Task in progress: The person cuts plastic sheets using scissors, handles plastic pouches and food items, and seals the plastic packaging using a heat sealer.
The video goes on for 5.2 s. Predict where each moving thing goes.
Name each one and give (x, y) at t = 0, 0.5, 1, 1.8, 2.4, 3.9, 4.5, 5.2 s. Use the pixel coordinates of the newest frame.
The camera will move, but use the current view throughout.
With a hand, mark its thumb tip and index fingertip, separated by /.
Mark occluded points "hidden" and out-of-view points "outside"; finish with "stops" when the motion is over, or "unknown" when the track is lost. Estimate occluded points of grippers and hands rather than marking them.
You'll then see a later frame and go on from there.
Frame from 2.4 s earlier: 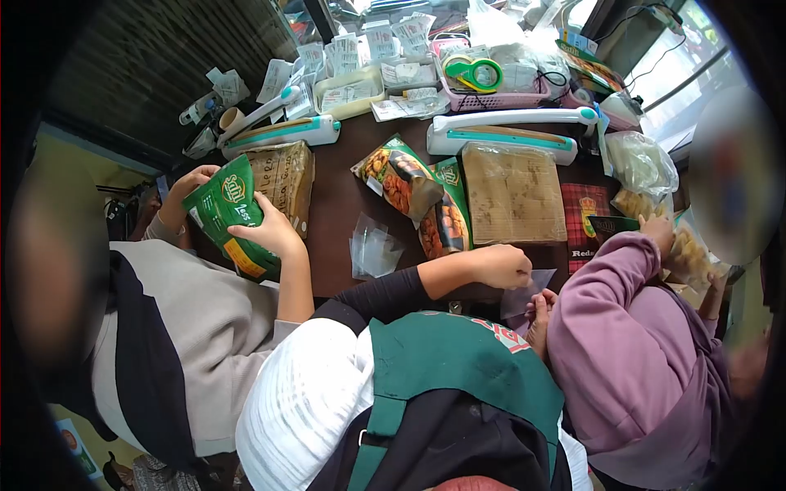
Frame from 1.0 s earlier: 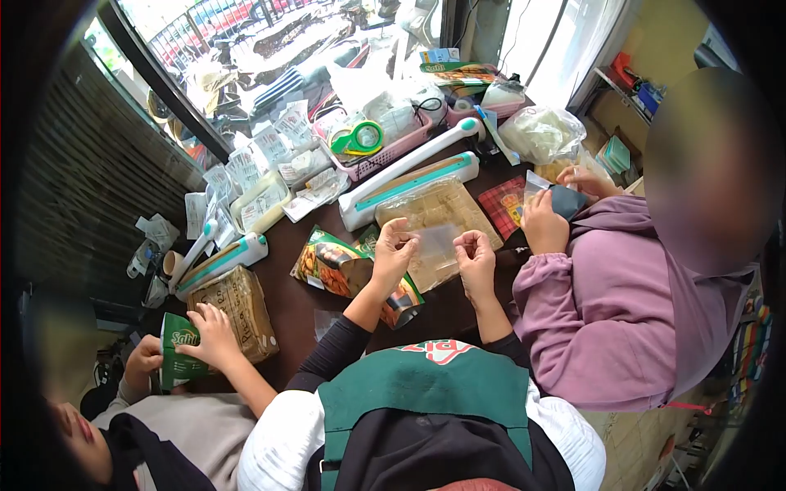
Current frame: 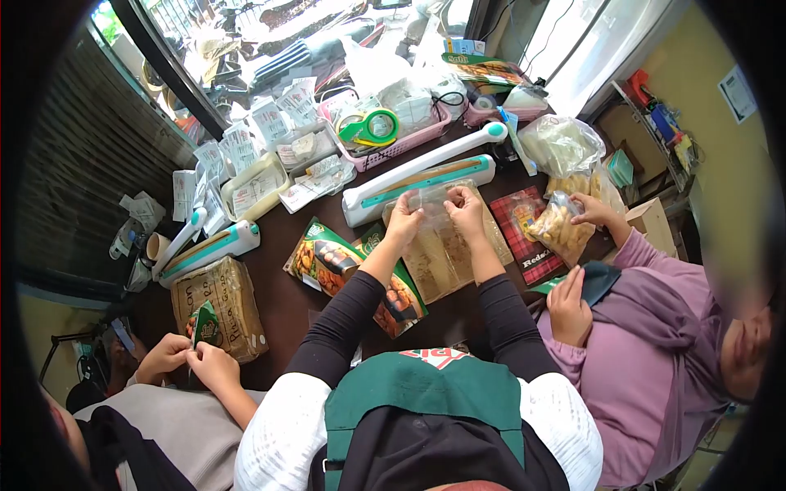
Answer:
small clear plastic pouch: (434, 204) (426, 195) (429, 186) (431, 188) (433, 190) (433, 191) (430, 198) (430, 198)
white and teal heat sealer: (421, 179) (421, 179) (421, 179) (426, 174) (421, 186) (416, 194) stops
left hand: (425, 209)/(420, 193) (417, 202)/(412, 193) (434, 211)/(430, 188) (436, 208)/(429, 187) (437, 209)/(429, 188) (437, 209)/(429, 186) (429, 221)/(423, 209) (437, 247)/(433, 246)
right hand: (445, 203)/(449, 196) (439, 192)/(436, 182) (437, 189)/(436, 179) (490, 126)/(492, 119) (475, 132)/(477, 131) (474, 143)/(472, 142) stops

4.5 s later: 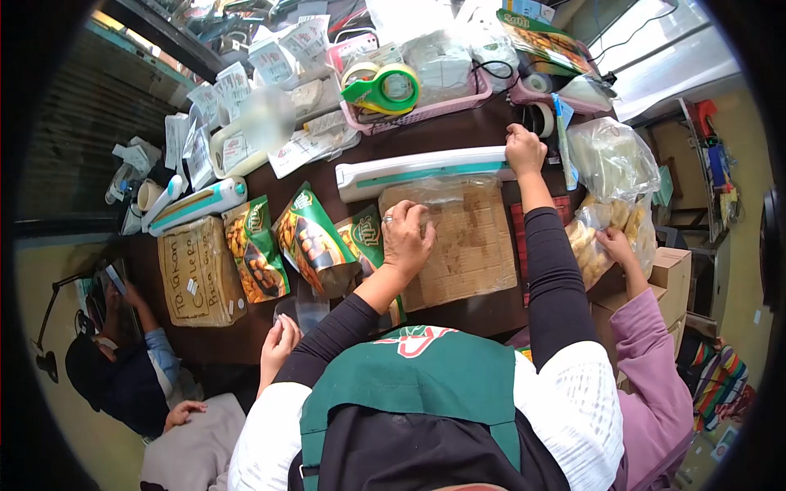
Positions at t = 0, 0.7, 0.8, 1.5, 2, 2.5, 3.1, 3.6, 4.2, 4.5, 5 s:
white and teal heat sealer: (427, 171) (429, 168) (427, 168) (416, 170) (418, 169) (419, 174) (423, 176) (424, 173) (422, 173) (419, 171) (406, 156)
left hand: (430, 225)/(425, 211) (429, 265)/(424, 261) (428, 244)/(425, 237) (432, 206)/(412, 186) (429, 189)/(405, 186) (425, 188)/(408, 181) (430, 190)/(410, 184) (428, 189)/(409, 183) (432, 191)/(411, 185) (434, 192)/(413, 185) (436, 191)/(419, 185)

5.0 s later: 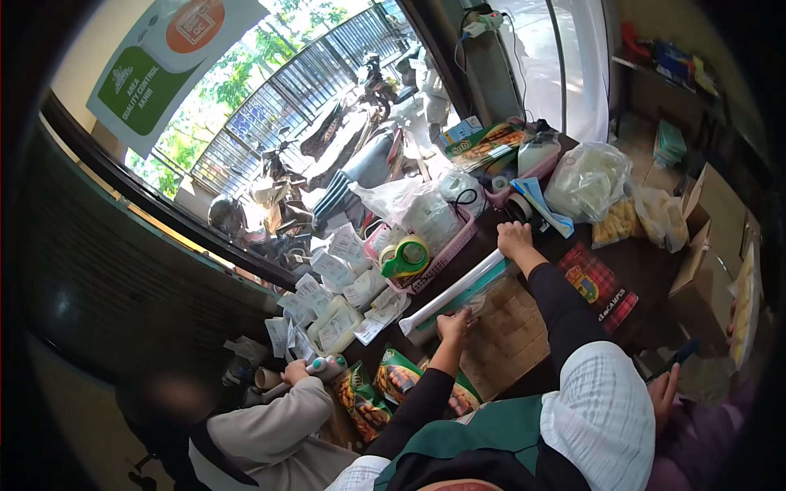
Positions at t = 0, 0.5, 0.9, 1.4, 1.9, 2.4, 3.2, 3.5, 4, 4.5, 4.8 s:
small clear plastic pouch: (472, 303) (477, 321) (430, 345) (433, 347) (481, 364) (469, 369) (482, 362) stops
small clear plastic pouch: hidden hidden hidden hidden hidden (425, 426) (397, 412) (405, 408) (408, 392) (463, 346) (476, 306)
left hand: (469, 307)/(458, 310) (472, 327)/(467, 324) (428, 363)/(416, 344) (420, 366)/(411, 349) (393, 431)/(386, 430) (410, 423)/(407, 423) (393, 426)/(385, 416) (424, 432)/(417, 419) (394, 400)/(365, 385) (456, 350)/(450, 341) (470, 314)/(461, 306)
right hand: (504, 233)/(503, 233) (499, 224)/(502, 212) (439, 345)/(435, 321) (437, 344)/(438, 312) (478, 350)/(474, 336) (462, 354)/(459, 337) (403, 391)/(399, 400) (413, 398)/(408, 384) (415, 390)/(414, 358) (472, 331)/(469, 321) (482, 294)/(483, 286)

